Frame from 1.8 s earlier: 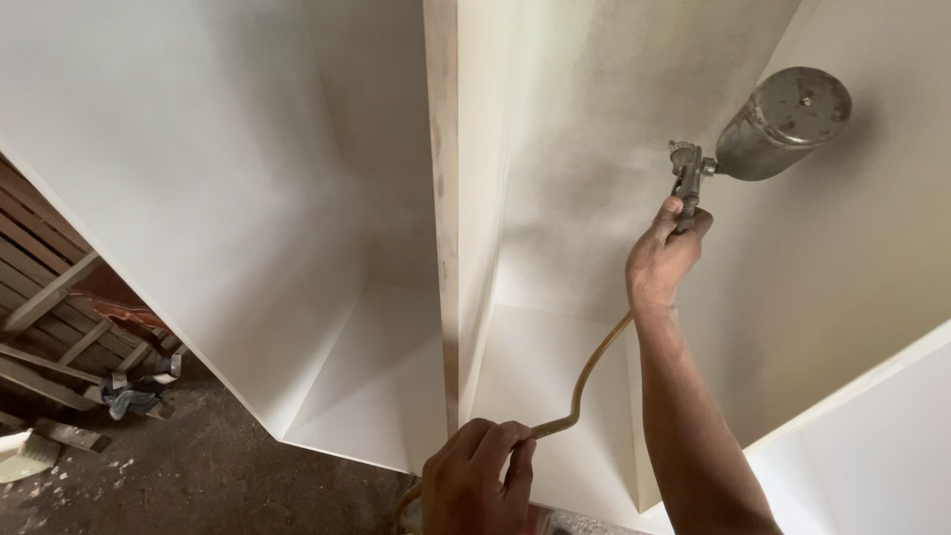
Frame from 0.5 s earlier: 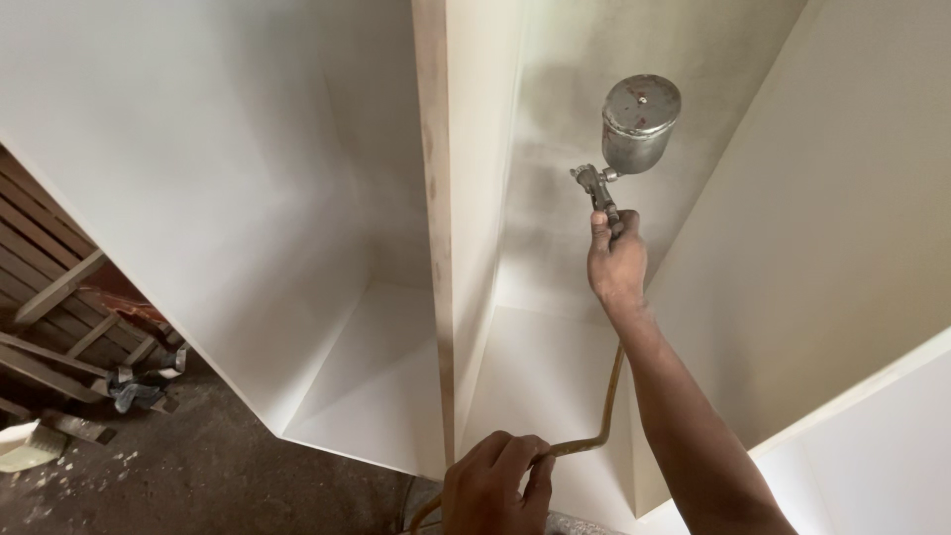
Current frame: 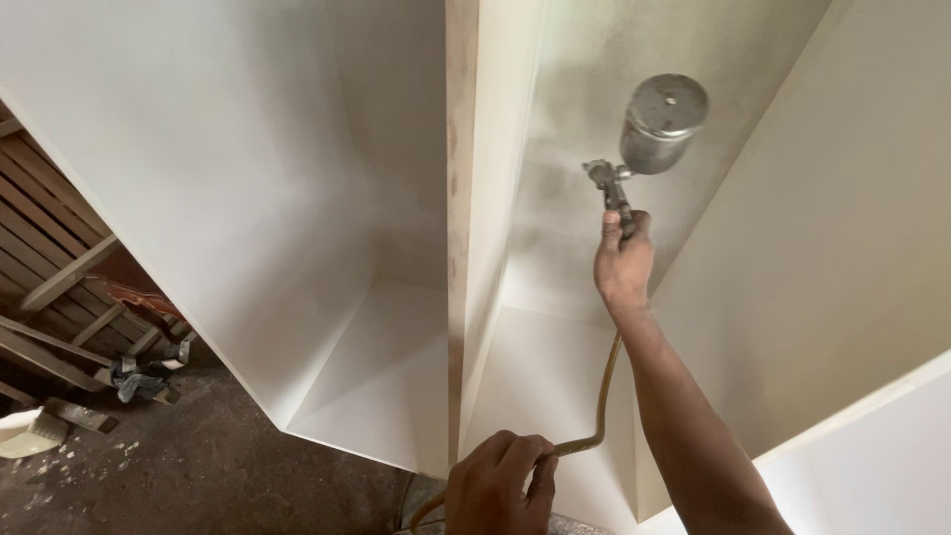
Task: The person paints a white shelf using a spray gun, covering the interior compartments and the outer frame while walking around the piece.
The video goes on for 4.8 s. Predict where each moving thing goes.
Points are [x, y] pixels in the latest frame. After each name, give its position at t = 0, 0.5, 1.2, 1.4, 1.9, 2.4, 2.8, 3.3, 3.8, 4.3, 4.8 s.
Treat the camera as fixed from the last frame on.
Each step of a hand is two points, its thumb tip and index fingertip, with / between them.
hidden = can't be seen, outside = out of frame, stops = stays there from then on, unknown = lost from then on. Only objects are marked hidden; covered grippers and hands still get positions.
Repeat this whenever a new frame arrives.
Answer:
metal spray gun with paint cup: [639, 160] [676, 140] [739, 103] [663, 69] [748, 67] [639, 24] [781, 46] [662, 2] [752, 11] outside [816, 21]
yellow air hose: [599, 435] [590, 428] [586, 409] [596, 401] [592, 391] [596, 381] [617, 385] [614, 360] [609, 355] [610, 341] [634, 361]
left hand: [550, 461]/[544, 455] [546, 452]/[539, 449] [540, 446]/[532, 439] [546, 443]/[540, 436] [551, 427]/[545, 421] [553, 425]/[549, 419] [572, 419]/[566, 414] [579, 397]/[574, 390] [575, 391]/[573, 384] [579, 386]/[579, 374] [585, 393]/[585, 385]
right hand: [606, 211]/[619, 226] [632, 190]/[638, 206] [679, 147]/[681, 169] [619, 129]/[627, 146] [674, 112]/[679, 134] [600, 85]/[605, 113] [704, 101]/[716, 119] [624, 65]/[628, 89] [686, 62]/[682, 92] [646, 44]/[643, 71] [727, 94]/[741, 103]

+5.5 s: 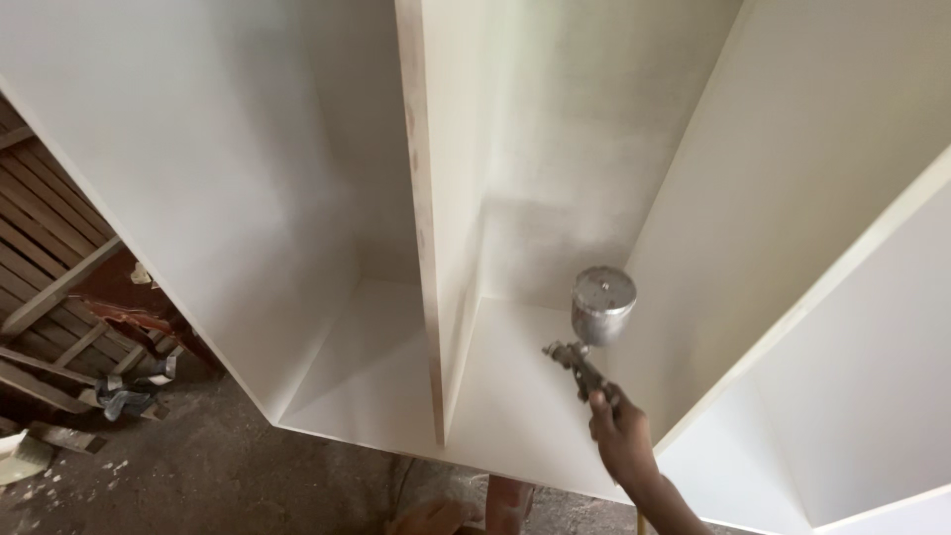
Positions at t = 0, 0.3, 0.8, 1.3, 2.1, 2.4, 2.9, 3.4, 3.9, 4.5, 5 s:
metal spray gun with paint cup: [593, 339] [577, 416] [741, 527] outside [605, 502] [636, 417] [731, 166] [701, 149] [703, 139] [686, 283] outside
yellow air hose: [642, 523] outside outside outside outside outside [542, 465] [545, 442] [546, 437] [499, 523] outside
left hand: [480, 516]/[466, 514] outside outside outside outside outside/[399, 517] [480, 475]/[487, 458] [484, 452]/[495, 435] [485, 447]/[493, 430] [445, 476]/[440, 459] outside
right hand: [595, 394]/[586, 399] [600, 486]/[599, 458] outside outside outside [607, 474]/[590, 471] [673, 208]/[703, 236] [645, 198]/[681, 215] [646, 186]/[679, 203] [641, 321]/[647, 333] outside

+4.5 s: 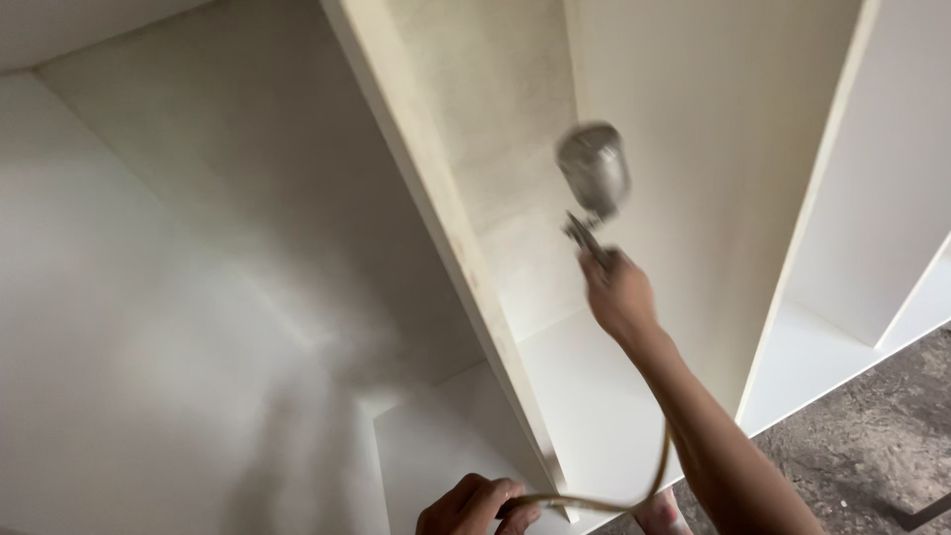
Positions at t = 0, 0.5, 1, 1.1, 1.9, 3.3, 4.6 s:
metal spray gun with paint cup: [594, 204] [814, 434] outside outside outside outside outside
yellow air hose: [602, 505] outside outside outside outside outside outside
left hand: [527, 503]/[512, 493] outside outside outside outside outside outside
right hand: [584, 254]/[596, 263] [805, 500]/[784, 511] outside outside outside outside outside

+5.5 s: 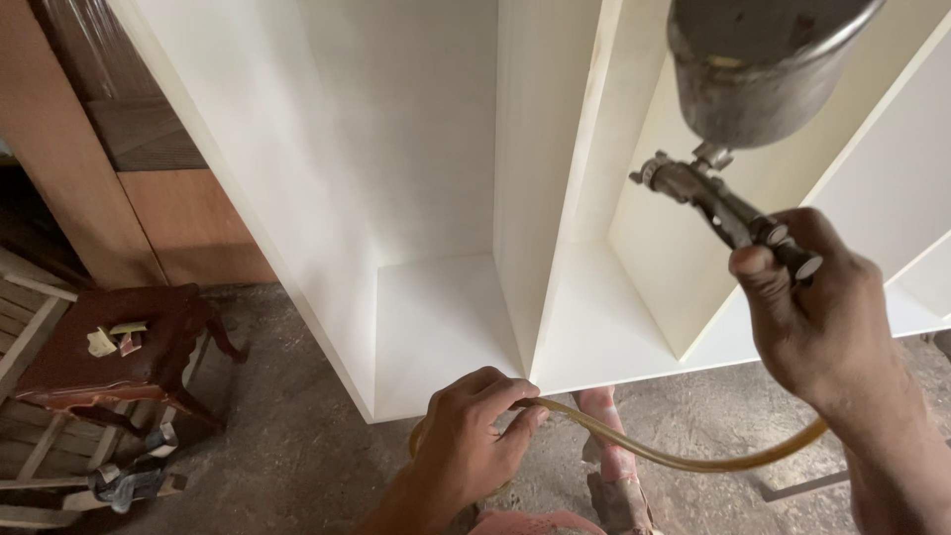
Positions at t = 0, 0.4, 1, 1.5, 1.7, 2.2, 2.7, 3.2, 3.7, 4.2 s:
metal spray gun with paint cup: [724, 146] [835, 36] [743, 124] outside outside outside [683, 136] [617, 249] [624, 241] [586, 310]
yellow air hose: [654, 455] [676, 418] [684, 448] [686, 394] [683, 361] [687, 328] [648, 430] [624, 474] [610, 478] [595, 505]
left hand: [544, 411]/[537, 395] [536, 391]/[529, 374] [556, 397]/[546, 381] [544, 353]/[536, 338] [531, 333]/[523, 314] [530, 328]/[522, 311] [549, 401]/[537, 387] [550, 437]/[539, 427] [534, 454]/[523, 450] [535, 469]/[523, 462]
right hand: [738, 255]/[758, 262] [855, 161]/[826, 159] [762, 242]/[787, 256] [842, 113]/[816, 129] outside/[852, 37] outside [701, 234]/[716, 250] [634, 316]/[649, 324] [639, 315]/[645, 316] [598, 369]/[610, 366]

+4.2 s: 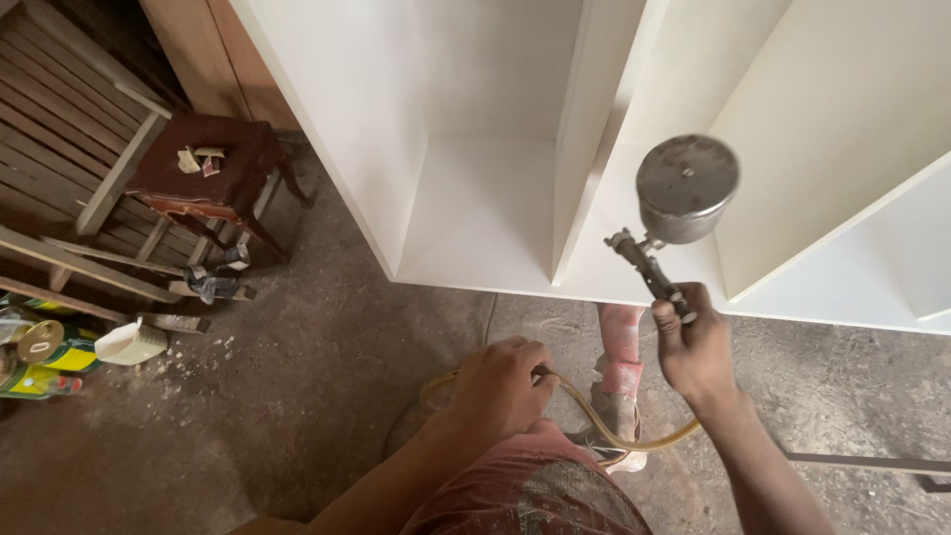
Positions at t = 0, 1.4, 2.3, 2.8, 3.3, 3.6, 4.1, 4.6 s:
metal spray gun with paint cup: [663, 235] [628, 283] [452, 250] [443, 284] [447, 308] [436, 319] [434, 315] [443, 318]
yellow air hose: [606, 432] [574, 428] [456, 404] [413, 400] [355, 411] [355, 419] [347, 415] [337, 408]
left hand: [556, 383]/[545, 373] [548, 394]/[541, 385] [425, 380]/[415, 377] [398, 377]/[392, 372] [346, 381]/[341, 370] [354, 391]/[348, 385] [344, 394]/[339, 385] [331, 379]/[330, 364]
right hand: [655, 304]/[670, 303] [619, 334]/[636, 325] [466, 297]/[481, 293] [448, 328]/[467, 327] [423, 363]/[445, 361] [423, 366]/[437, 370] [414, 360]/[433, 364] [417, 368]/[431, 368]

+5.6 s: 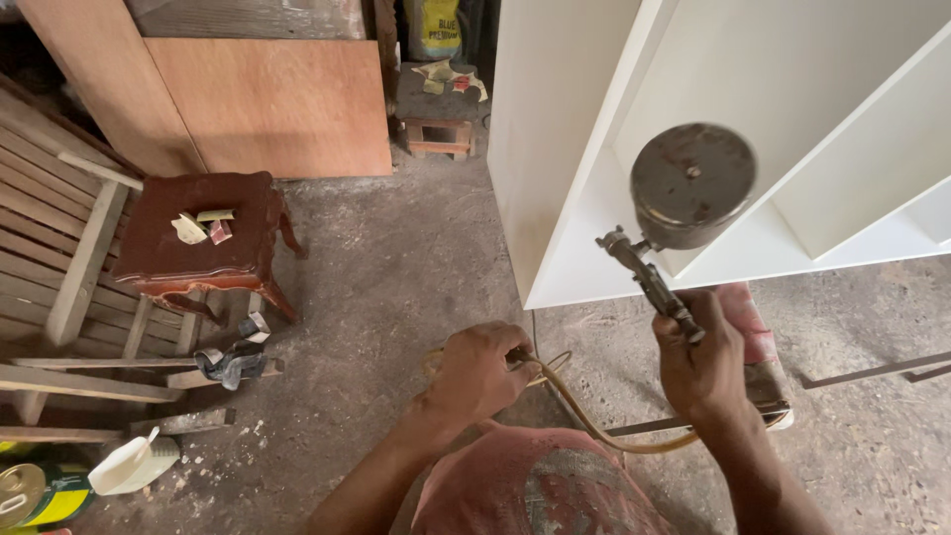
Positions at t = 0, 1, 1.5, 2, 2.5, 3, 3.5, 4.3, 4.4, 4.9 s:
metal spray gun with paint cup: [663, 235] [645, 233] [691, 184] [802, 49] outside outside outside hidden hidden outside
yellow air hose: [591, 428] [604, 420] [627, 414] [655, 380] [698, 351] [733, 301] [681, 393] [916, 415] [903, 437] [783, 481]
left hand: [540, 372]/[524, 360] [559, 369]/[547, 357] [564, 360]/[547, 345] [563, 322]/[547, 304] [560, 295]/[543, 280] [553, 276]/[533, 270] [562, 312]/[550, 293] [652, 294]/[634, 284] [648, 312]/[633, 297] [638, 346]/[626, 322]
right hand: [669, 309]/[673, 313] [654, 304]/[668, 301] [700, 272]/[704, 269] [793, 172]/[805, 180] outside outside [940, 118]/[871, 162] unknown

